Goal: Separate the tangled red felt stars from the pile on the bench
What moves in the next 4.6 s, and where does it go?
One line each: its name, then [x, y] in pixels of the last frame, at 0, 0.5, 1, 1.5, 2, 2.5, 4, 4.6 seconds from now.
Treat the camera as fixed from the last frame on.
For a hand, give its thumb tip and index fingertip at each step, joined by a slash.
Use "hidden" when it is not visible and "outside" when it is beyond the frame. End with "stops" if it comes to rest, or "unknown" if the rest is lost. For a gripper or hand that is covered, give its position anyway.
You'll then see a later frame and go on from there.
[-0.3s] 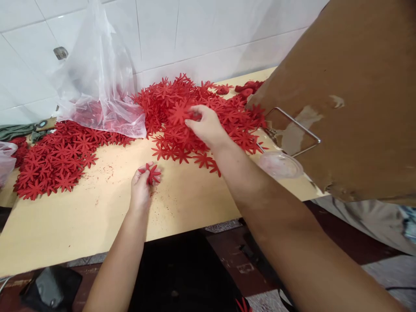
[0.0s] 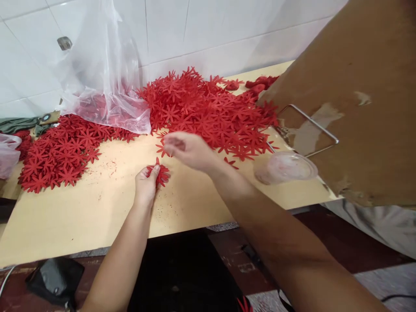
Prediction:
left hand: [163, 162]/[162, 170] [162, 163]/[163, 167] [166, 164]/[159, 168] [165, 161]/[160, 171] [163, 162]/[157, 172] [165, 166]/[164, 170] [164, 165]/[165, 172] [162, 172]/[167, 171]
right hand: [165, 148]/[164, 145] [165, 148]/[169, 152] [154, 176]/[158, 169] [159, 161]/[163, 162] [182, 141]/[185, 144] [156, 166]/[162, 165] [160, 168]/[165, 169] [200, 121]/[205, 105]

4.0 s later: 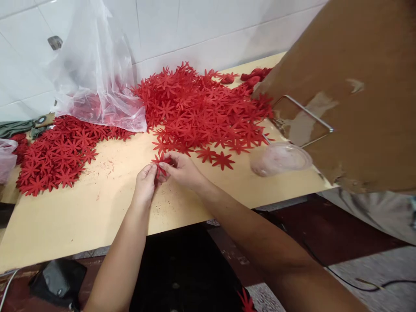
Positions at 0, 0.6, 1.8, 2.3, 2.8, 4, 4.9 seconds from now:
small bunch of red felt stars: [161, 165] hidden [137, 157] hidden hidden hidden [155, 168]
left hand: [160, 162]/[161, 170] [158, 170]/[163, 168] [134, 153]/[136, 153] [149, 155]/[159, 143] [142, 149]/[156, 127] unknown
right hand: [155, 166]/[161, 166] [195, 117]/[199, 101] [136, 145]/[131, 152] [155, 148]/[144, 145] [158, 152]/[147, 125] [145, 172]/[134, 141] [150, 145]/[147, 140]

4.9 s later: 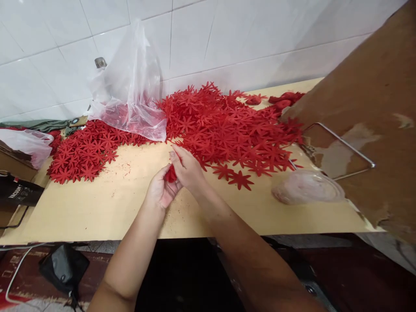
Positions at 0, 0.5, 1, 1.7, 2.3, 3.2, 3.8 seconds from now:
small bunch of red felt stars: [171, 174] [165, 168] [170, 169] [177, 164] [166, 158] stops
left hand: [169, 164]/[174, 161] [157, 164]/[162, 161] [164, 167]/[168, 160] [180, 166]/[180, 161] [166, 156]/[169, 159] [166, 155]/[160, 159] [170, 158]/[165, 158]
right hand: [169, 153]/[166, 148] [285, 168]/[266, 163] unknown

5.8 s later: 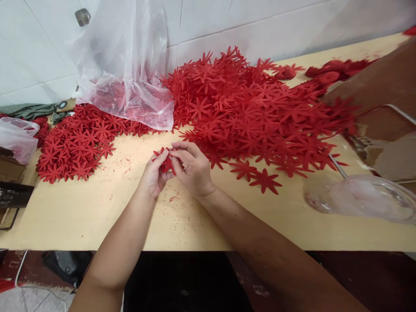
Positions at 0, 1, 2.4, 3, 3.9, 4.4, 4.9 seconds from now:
small bunch of red felt stars: [166, 161] [169, 160] [171, 157] [175, 157] [170, 157] [169, 159] [169, 155]
left hand: [169, 151]/[169, 152] [166, 147]/[169, 151] [182, 155]/[170, 152] [186, 157]/[174, 153] [180, 153]/[170, 154] [174, 151]/[172, 151] [179, 153]/[173, 152]

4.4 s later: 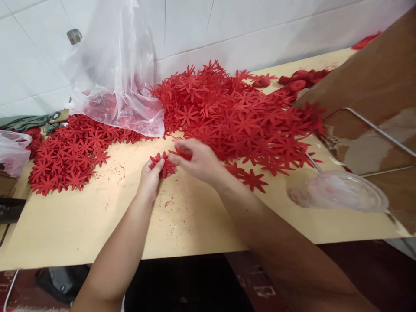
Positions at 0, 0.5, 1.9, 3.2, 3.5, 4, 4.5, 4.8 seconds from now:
left hand: [166, 157]/[164, 158] [171, 159]/[165, 159] [170, 160]/[160, 158] [181, 160]/[173, 157] [174, 157]/[167, 163] [174, 157]/[170, 159] [176, 162]/[171, 158] [176, 161]/[170, 159]
right hand: [172, 154]/[175, 144] [169, 156]/[167, 157] [185, 146]/[192, 142] [173, 148]/[178, 150] [186, 140]/[189, 142] [168, 156]/[169, 157] [209, 130]/[213, 138] [198, 139]/[198, 140]

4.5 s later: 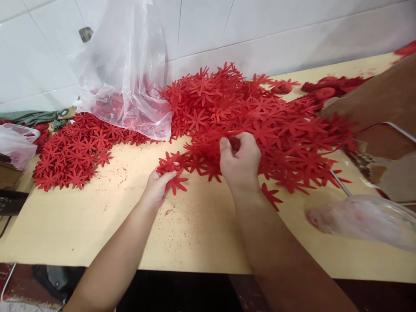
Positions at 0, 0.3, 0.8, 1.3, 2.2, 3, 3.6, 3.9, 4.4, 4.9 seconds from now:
small bunch of red felt stars: [170, 172] [169, 170] [166, 167] [164, 168] [171, 174] [167, 171] [161, 171] [162, 171] [164, 171] [160, 172]
left hand: [180, 169]/[175, 164] [179, 168]/[174, 165] [179, 168]/[172, 172] [177, 167]/[171, 172] [186, 171]/[181, 171] [182, 168]/[172, 168] [174, 163]/[167, 169] [174, 163]/[168, 170] [178, 165]/[175, 166] [170, 161]/[164, 168]
right hand: [218, 137]/[222, 146] [205, 146]/[206, 147] [173, 162]/[181, 170] [189, 150]/[200, 167] [187, 153]/[194, 162] [186, 153]/[194, 166] [209, 141]/[208, 152] [188, 156]/[191, 148] [188, 151]/[205, 170] [199, 147]/[206, 159]

